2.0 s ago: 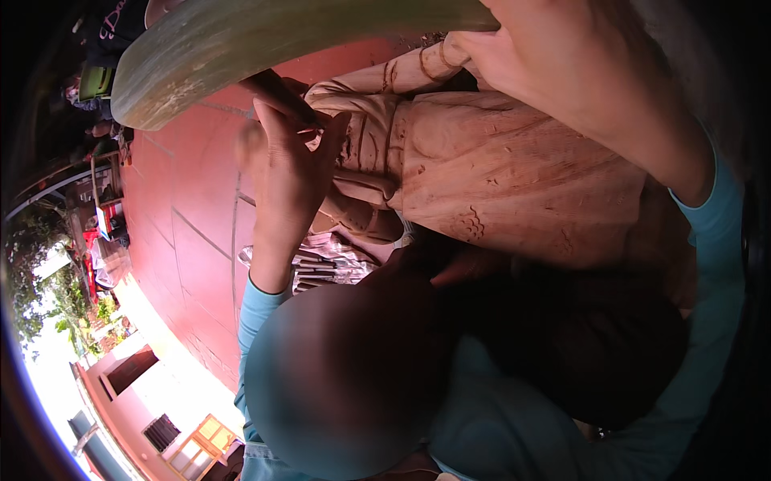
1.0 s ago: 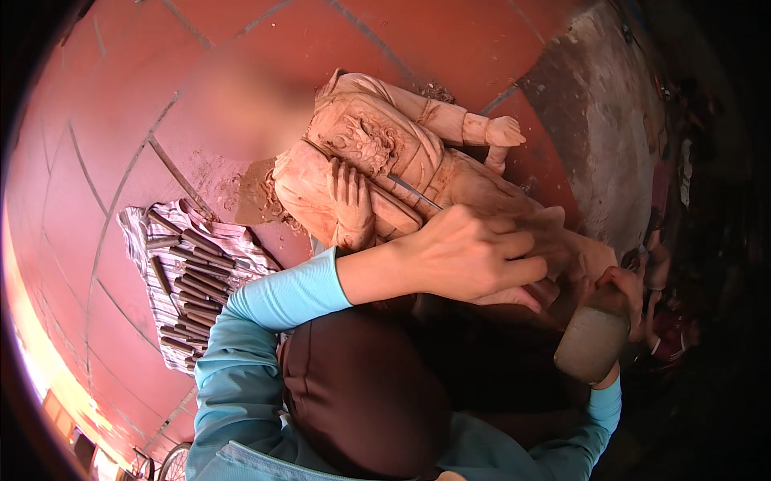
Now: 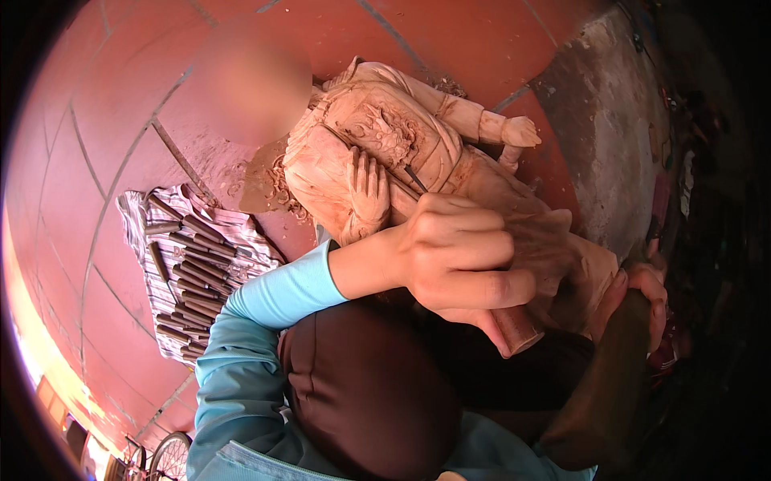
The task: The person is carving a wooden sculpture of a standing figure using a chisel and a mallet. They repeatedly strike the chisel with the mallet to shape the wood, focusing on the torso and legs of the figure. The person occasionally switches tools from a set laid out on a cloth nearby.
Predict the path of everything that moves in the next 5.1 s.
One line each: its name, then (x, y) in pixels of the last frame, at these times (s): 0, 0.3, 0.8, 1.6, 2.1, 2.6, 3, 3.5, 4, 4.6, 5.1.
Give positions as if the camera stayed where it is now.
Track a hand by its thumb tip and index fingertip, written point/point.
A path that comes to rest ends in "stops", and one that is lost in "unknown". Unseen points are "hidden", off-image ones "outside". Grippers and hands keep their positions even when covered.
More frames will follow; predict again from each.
green mallet: (608, 373) (622, 363) (648, 327) (648, 336) (612, 306) (638, 341) (616, 309) (647, 319) (646, 338) (651, 318) (658, 328)
narrow wood-handled chisel: (470, 265) (474, 259) (492, 260) (495, 238) (497, 236) (492, 239) (485, 250) (497, 237) (487, 242) (501, 245) (492, 233)
left hand: (503, 343)/(518, 279) (506, 343)/(524, 282) (542, 306)/(554, 266) (548, 288)/(549, 266) (552, 300)/(559, 254) (538, 301)/(548, 259) (532, 297)/(551, 273) (541, 255)/(564, 260) (534, 252)/(557, 259) (535, 280)/(572, 288) (536, 285)/(550, 238)
right hand: (621, 272)/(651, 278) (626, 262)/(667, 278) (627, 256)/(657, 249) (626, 266)/(668, 262) (610, 246)/(633, 242) (626, 252)/(634, 255) (617, 246)/(653, 236) (620, 251)/(643, 244) (623, 247)/(658, 251) (620, 250)/(639, 245) (622, 254)/(648, 250)

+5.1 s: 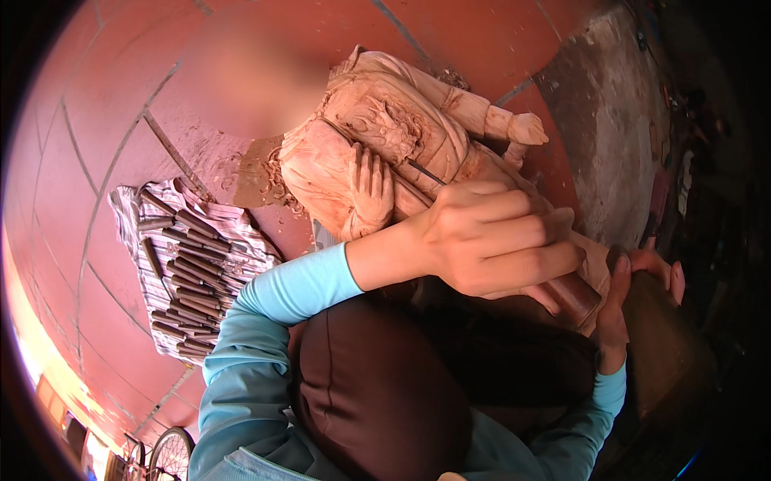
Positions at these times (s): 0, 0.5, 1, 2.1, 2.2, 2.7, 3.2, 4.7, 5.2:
green mallet: (660, 337) (620, 320) (666, 333) (649, 333) (649, 333) (606, 311) (660, 321) (658, 266) (667, 282)
narrow wood-handled chisel: (504, 238) (494, 241) (512, 231) (500, 235) (500, 235) (499, 239) (528, 214) (535, 197) (520, 221)
left hand: (546, 292)/(564, 246) (535, 305)/(555, 265) (553, 291)/(580, 243) (551, 261)/(570, 264) (550, 258)/(569, 264) (539, 260)/(559, 264) (572, 274)/(573, 238) (584, 255)/(591, 197) (571, 270)/(588, 259)
right hand: (628, 260)/(654, 258) (628, 252)/(667, 245) (630, 263)/(675, 252) (628, 260)/(647, 254) (628, 261)/(647, 256) (617, 249)/(653, 241) (616, 254)/(654, 238) (630, 251)/(658, 230) (625, 244)/(649, 226)

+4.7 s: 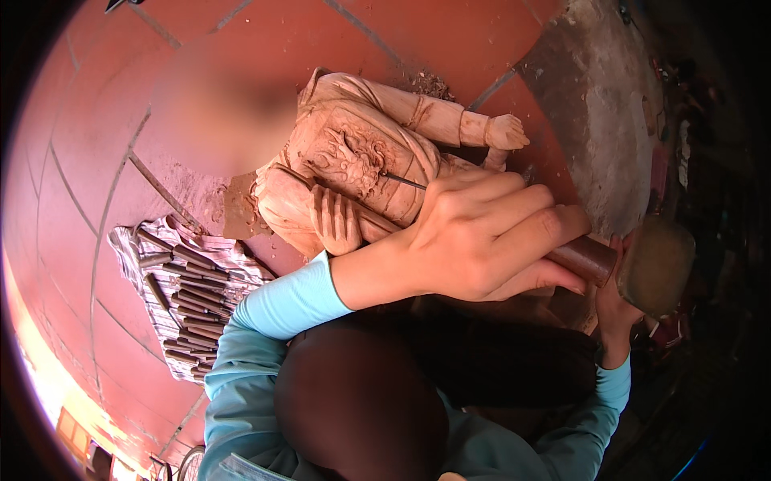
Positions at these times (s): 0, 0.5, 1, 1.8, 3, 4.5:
green mallet: (654, 267) (663, 286) (650, 296) (644, 292) (647, 277) (661, 313)
narrow wood-handled chisel: (506, 225) (495, 245) (482, 257) (481, 252) (506, 221) (494, 248)
left hand: (563, 281)/(568, 221) (553, 291)/(569, 282) (506, 304)/(529, 306) (491, 288)/(497, 281) (567, 283)/(575, 217) (551, 325)/(564, 258)
right hand: (624, 251)/(654, 229) (618, 246)/(643, 226) (614, 246)/(643, 224) (605, 248)/(635, 223) (613, 244)/(646, 221) (619, 253)/(652, 226)

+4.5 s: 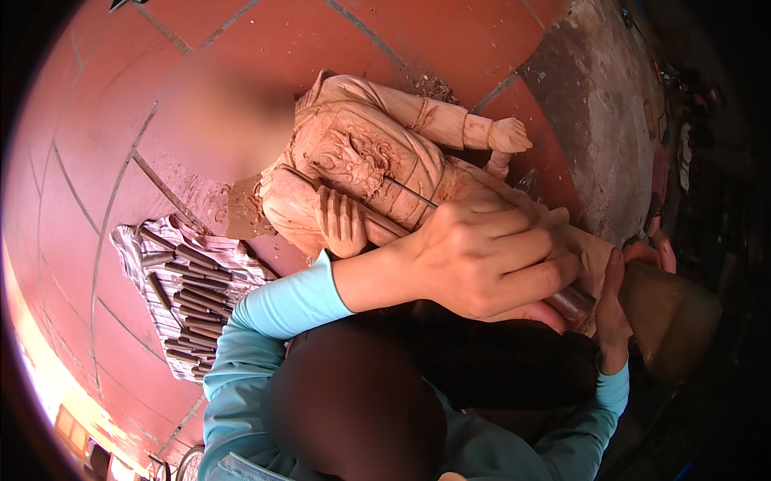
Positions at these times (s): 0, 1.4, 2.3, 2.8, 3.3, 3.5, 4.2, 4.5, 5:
green mallet: (663, 315) (671, 309) (671, 313) (648, 313) (644, 349) (618, 297) (539, 220) (532, 208) (528, 198)
narrow wood-handled chisel: (496, 250) (502, 232) (493, 250) (484, 246) (494, 273) (444, 307) (210, 300) (213, 291) hidden
left hand: (553, 326)/(566, 260) (561, 290)/(571, 232) (559, 307)/(572, 274) (542, 303)/(560, 245) (553, 312)/(572, 309) (487, 303)/(537, 298) (214, 305)/(210, 298) (208, 287)/(197, 279) (239, 338)/(237, 343)
right hand: (621, 255)/(654, 229) (625, 255)/(670, 229) (630, 254)/(670, 233) (628, 252)/(645, 236) (624, 259)/(669, 266) (604, 248)/(638, 224) (522, 236)/(520, 204) (517, 238)/(519, 194) (518, 237)/(517, 198)

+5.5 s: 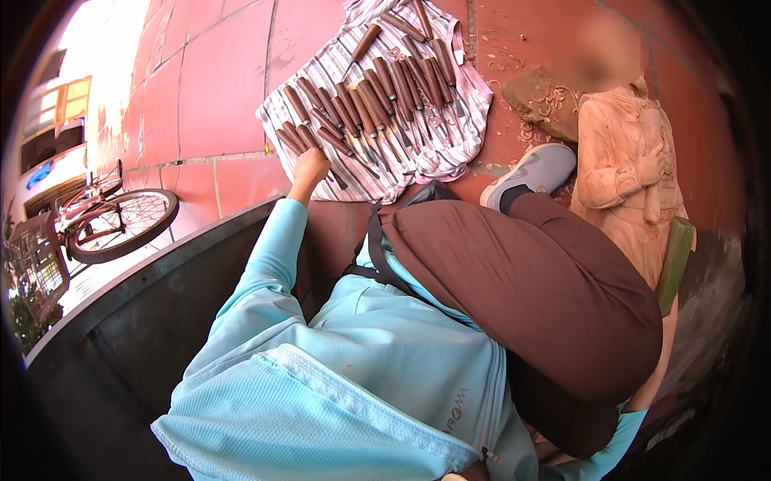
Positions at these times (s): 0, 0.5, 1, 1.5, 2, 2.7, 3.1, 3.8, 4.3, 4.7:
green mallet: (672, 277) (673, 279) (673, 277) (672, 286) (661, 295) (656, 289) (657, 282) (708, 267) (732, 287) hidden
dark wood-handled chisel: hidden hidden (311, 163) (321, 148) (310, 126) (413, 12) (678, 122) (674, 123) (677, 152) (681, 141)
left hand: (327, 158)/(318, 162) (316, 163)/(311, 169) (326, 167)/(322, 172) (330, 126)/(326, 127) (323, 116)/(316, 118) (439, 23)/(444, 24) (676, 164)/(678, 138) (669, 163)/(678, 146) (670, 175)/(685, 172) (670, 171)/(687, 160)
right hand: (651, 297)/(665, 277) (653, 300)/(666, 281) (652, 299)/(665, 280) (652, 301)/(667, 283) (645, 300)/(662, 277) (642, 295)/(662, 271) (645, 293)/(662, 271) (690, 292)/(725, 268) unknown

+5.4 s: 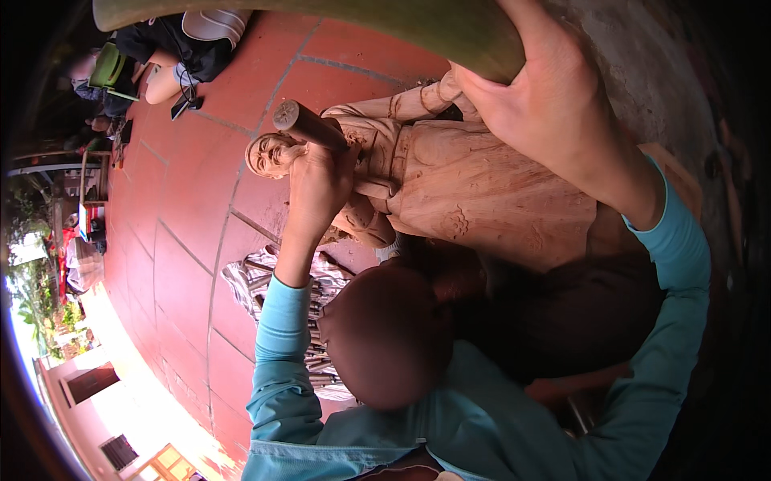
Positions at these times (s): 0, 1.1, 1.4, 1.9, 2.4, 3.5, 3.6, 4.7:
green mallet: (404, 14) (400, 79) (402, 80) (393, 81) (396, 83) (442, 82) (438, 77) (402, 69)
dark wood-handled chisel: (320, 132) (304, 151) (303, 146) (311, 146) (301, 145) (333, 145) (332, 144) (315, 145)
left hand: (352, 150)/(339, 129) (343, 151)/(323, 145) (341, 150)/(323, 145) (346, 151)/(328, 148) (338, 146)/(320, 140) (358, 153)/(345, 140) (357, 153)/(345, 142) (350, 150)/(332, 146)
right hand: (436, 59)/outside (433, 137)/(386, 3) (425, 149)/(384, 3) (432, 127)/(386, 16) (425, 151)/(382, 8) (458, 81)/(373, 21) (460, 81)/(374, 14) (448, 96)/outside

